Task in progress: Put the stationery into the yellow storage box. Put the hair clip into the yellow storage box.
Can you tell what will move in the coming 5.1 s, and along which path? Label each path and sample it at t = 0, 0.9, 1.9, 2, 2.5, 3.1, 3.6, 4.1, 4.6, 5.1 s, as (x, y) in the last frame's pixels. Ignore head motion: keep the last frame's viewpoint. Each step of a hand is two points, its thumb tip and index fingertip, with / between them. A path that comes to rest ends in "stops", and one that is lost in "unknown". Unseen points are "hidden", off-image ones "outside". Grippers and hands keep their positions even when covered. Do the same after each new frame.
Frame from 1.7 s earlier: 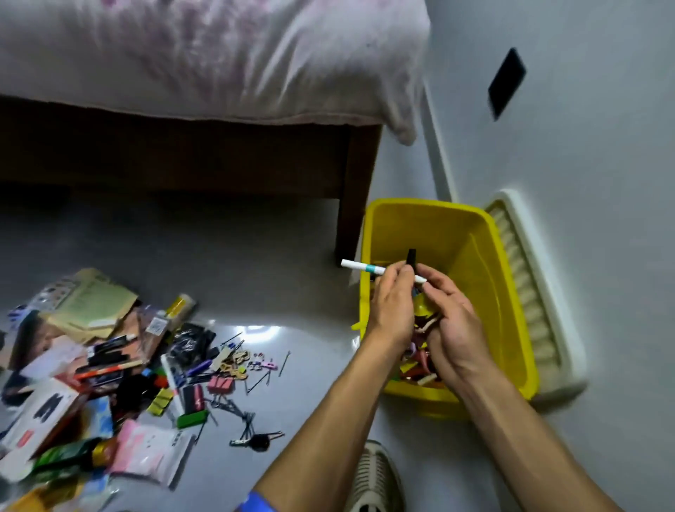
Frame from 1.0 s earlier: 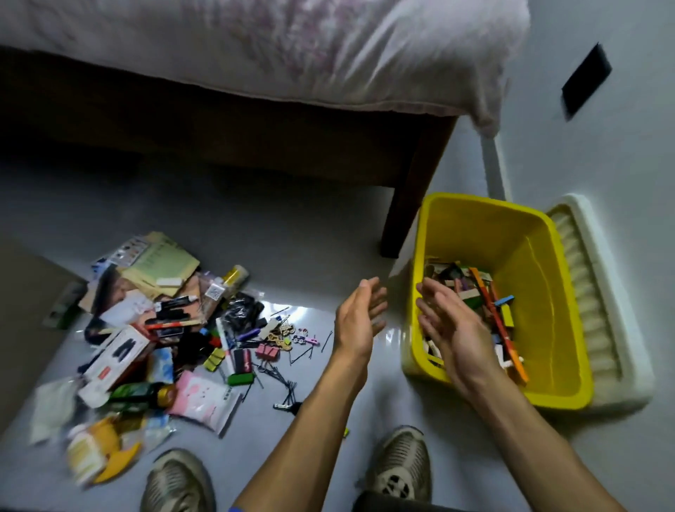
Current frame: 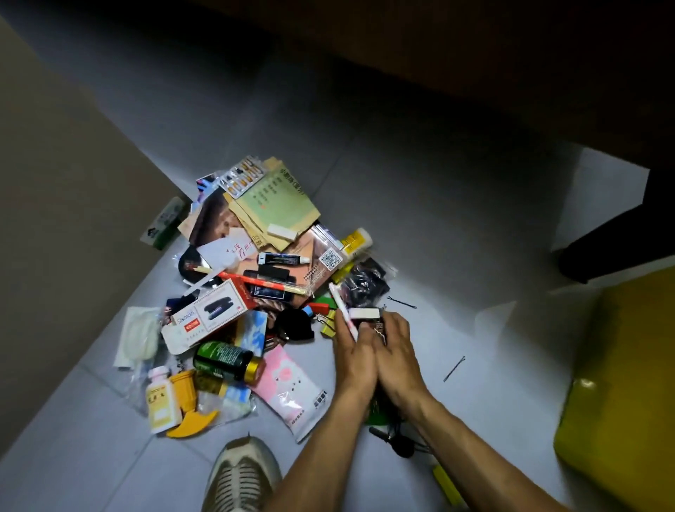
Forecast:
bunch of small clips with white pen: (364, 322) (490, 352) hidden hidden hidden hidden hidden hidden hidden hidden
small green block: (377, 416) (377, 416) (377, 416) (377, 416) (391, 434) (373, 439) (374, 421) (362, 413) (343, 415) (345, 406)
small yellow block: (447, 486) (447, 486) (447, 486) (447, 486) (439, 468) (445, 481) (451, 494) (443, 477) (417, 399) (409, 407)
black-headed key: (401, 444) (401, 444) (401, 444) (401, 444) (401, 444) (393, 445) (443, 439) hidden hidden hidden
white eraser: (364, 314) hidden (403, 309) stops
left hand: (364, 325)/(350, 308) (495, 340)/(527, 348) outside/(674, 359) (575, 364)/(567, 340) (397, 454)/(392, 413) (364, 406)/(358, 412) (370, 425)/(366, 410) (364, 401)/(369, 398) (348, 407)/(352, 404) (352, 400)/(359, 393)
right hand: (368, 329)/(370, 314) (529, 347)/(512, 338) outside (669, 407)/(622, 377) (439, 480)/(442, 467) (402, 456)/(403, 439) (443, 449)/(442, 438) (437, 475)/(449, 467) (405, 389)/(418, 392) (415, 407)/(413, 402)

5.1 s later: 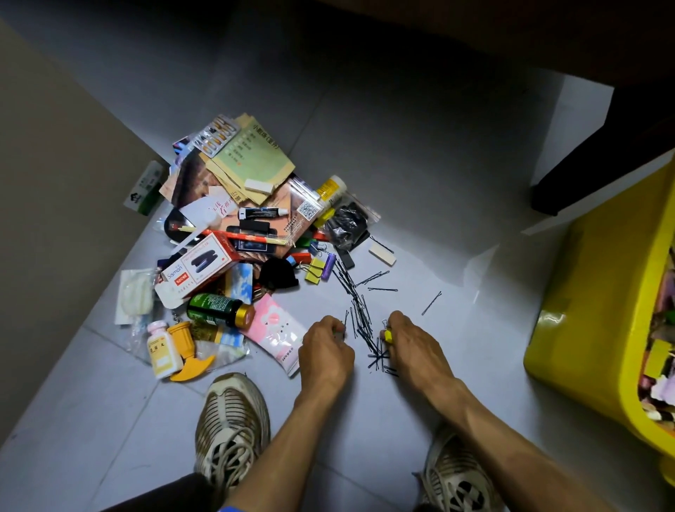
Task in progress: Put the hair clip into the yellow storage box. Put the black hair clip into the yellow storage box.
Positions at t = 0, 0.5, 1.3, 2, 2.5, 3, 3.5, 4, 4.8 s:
small yellow block: (387, 336) (394, 322) hidden hidden hidden hidden hidden hidden hidden
bunch of black bobby pins: (364, 319) (364, 319) (364, 319) (364, 319) (370, 308) (381, 302) (371, 313) (373, 314) (367, 313)
left hand: (336, 335)/(342, 329) (343, 331)/(343, 328) outside (332, 343)/(337, 334) (356, 297)/(352, 267) (362, 304)/(367, 282) (356, 328)/(352, 302) (340, 326)/(348, 305) (344, 293)/(375, 299)
right hand: (394, 337)/(392, 333) (393, 323)/(391, 318) outside (388, 364)/(394, 361) (398, 295)/(396, 276) (394, 293)/(387, 277) (396, 312)/(390, 297) (361, 330)/(380, 310) (364, 322)/(363, 321)

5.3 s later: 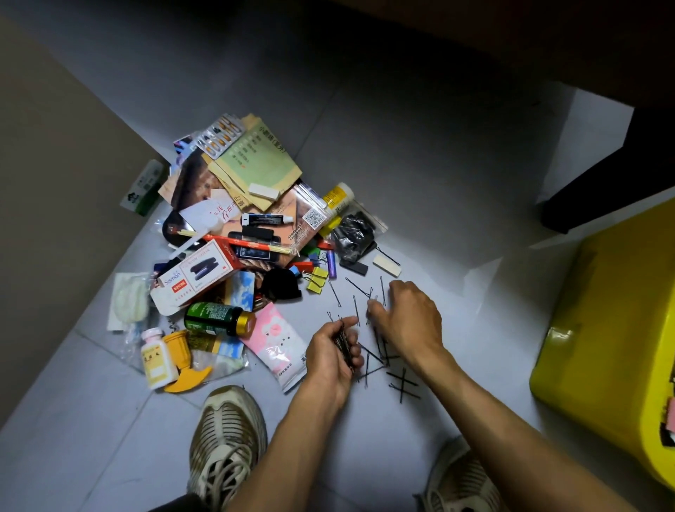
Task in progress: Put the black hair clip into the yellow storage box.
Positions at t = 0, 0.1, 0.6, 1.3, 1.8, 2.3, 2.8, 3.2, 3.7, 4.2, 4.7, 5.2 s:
bunch of black bobby pins: (344, 348) (334, 348) (309, 349) (334, 359) (323, 355) (337, 354) (335, 346) (320, 351) (317, 353) (342, 351) (323, 358) (321, 360)
left hand: (344, 324)/(358, 322) (333, 322)/(348, 326) (300, 323)/(317, 333) (333, 339)/(343, 338) (320, 319)/(329, 337) (333, 318)/(345, 330) (322, 315)/(339, 320) (313, 319)/(326, 328) (312, 321)/(325, 329) (329, 320)/(346, 329) (315, 327)/(327, 334) (314, 329)/(324, 336)
right hand: (376, 296)/(390, 291) (366, 301)/(375, 295) (341, 295)/(343, 294) (377, 349)/(378, 345) (368, 341)/(377, 332) (376, 328)/(382, 333) (371, 312)/(380, 306) (337, 331)/(353, 307) (374, 336)/(365, 329) (349, 348)/(354, 358) (363, 333)/(369, 332) (361, 332)/(361, 323)

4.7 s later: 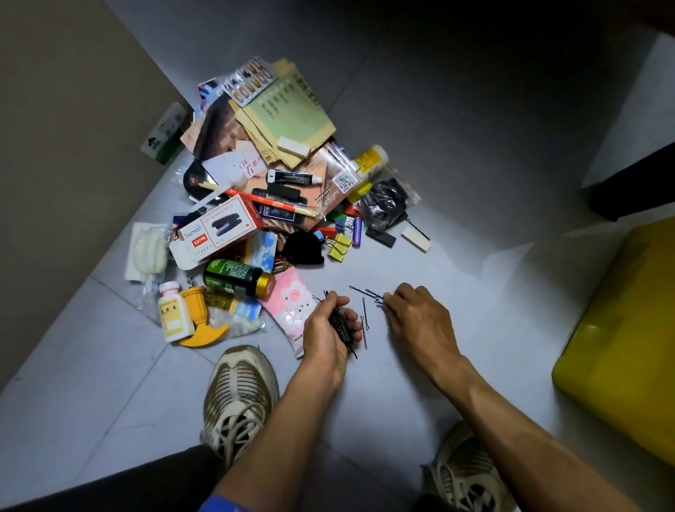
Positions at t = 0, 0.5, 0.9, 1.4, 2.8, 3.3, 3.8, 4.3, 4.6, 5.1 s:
bunch of black bobby pins: (342, 327) (339, 329) (333, 328) (333, 330) (353, 329) (329, 327) (336, 325) (471, 297) outside outside
left hand: (337, 295)/(349, 304) (335, 297)/(346, 305) (328, 295)/(340, 303) (327, 297)/(340, 305) (341, 294)/(359, 305) (318, 292)/(336, 302) (324, 291)/(341, 301) (447, 266)/(481, 282) outside outside
right hand: (385, 307)/(391, 306) (384, 305)/(384, 296) (378, 315)/(390, 300) (364, 325)/(377, 312) (391, 343)/(398, 349) (361, 316)/(376, 310) (389, 316)/(392, 319) (478, 311)/(475, 322) outside outside

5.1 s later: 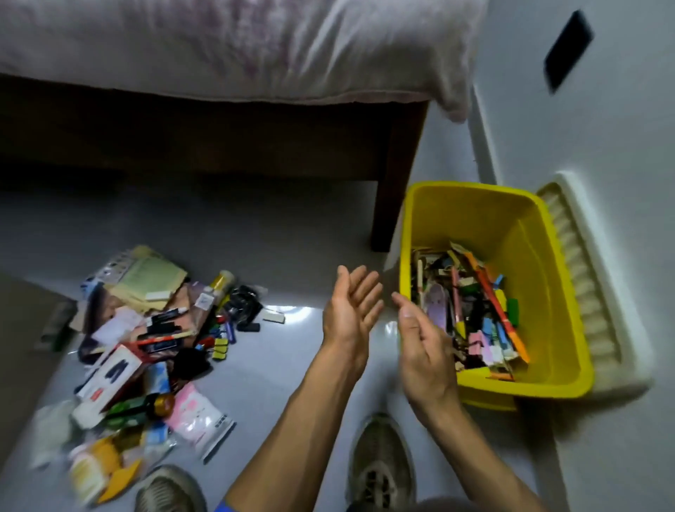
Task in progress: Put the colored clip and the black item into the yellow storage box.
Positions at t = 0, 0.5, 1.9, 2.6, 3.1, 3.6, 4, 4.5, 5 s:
bunch of colored binder clips: (219, 348) (219, 348) (219, 348) (219, 348) (219, 348) (219, 348) (219, 365) (248, 339) (212, 337)
white eraser: (273, 317) (273, 317) hidden hidden hidden hidden hidden hidden (225, 340)
left hand: (344, 269)/(368, 270) (233, 339)/(235, 330) (201, 344)/(203, 332) (198, 358)/(205, 353) (181, 363)/(195, 356) (213, 375)/(211, 374) (207, 373)/(194, 364) (208, 347)/(216, 340) (207, 330)/(225, 319)
right hand: (404, 308)/(387, 288) (261, 328)/(260, 311) (232, 339)/(218, 330) (252, 335)/(247, 329) (225, 338)/(220, 328) (234, 350)/(234, 352) (214, 382)/(209, 351) (238, 341)/(238, 337) (212, 315)/(202, 319)

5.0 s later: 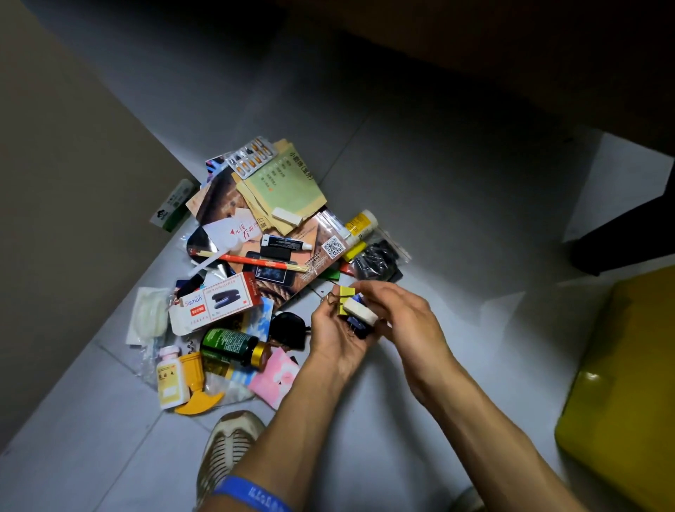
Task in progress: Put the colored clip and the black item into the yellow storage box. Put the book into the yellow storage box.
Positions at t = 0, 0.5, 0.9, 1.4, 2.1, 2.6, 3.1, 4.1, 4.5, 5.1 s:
bunch of colored binder clips: (349, 305) (336, 315) (335, 322) (341, 320) (398, 321) outside hidden hidden hidden hidden
clear bag of black items: (377, 262) (377, 263) (375, 264) (372, 261) (470, 296) outside outside hidden hidden hidden
white eraser: (361, 312) (353, 384) stops
stack of green and yellow booklets: (282, 187) (282, 187) (282, 187) (282, 187) (282, 187) (282, 187) (282, 187) (282, 187) (282, 201) (335, 261)
blister pack of pills: (251, 157) (251, 157) (251, 157) (251, 157) (251, 157) (251, 157) (251, 157) (251, 157) (252, 159) (260, 222)
white eraser: (286, 216) (286, 216) (286, 216) (286, 216) (286, 216) (286, 216) (286, 216) (286, 216) (290, 229) (334, 356)
left hand: (340, 287)/(368, 287) (329, 292)/(352, 299) (325, 293)/(352, 305) (331, 293)/(354, 303) (383, 281)/(429, 294) outside (564, 339)/(582, 329) (258, 235)/(240, 205) (270, 221)/(253, 203) (315, 286)/(315, 270)
right hand: (372, 288)/(356, 286) (389, 284)/(394, 265) (394, 339)/(394, 331) (372, 276)/(376, 243) (524, 300)/(486, 274) outside outside (306, 211)/(320, 172) (298, 223)/(305, 203) (359, 286)/(354, 263)

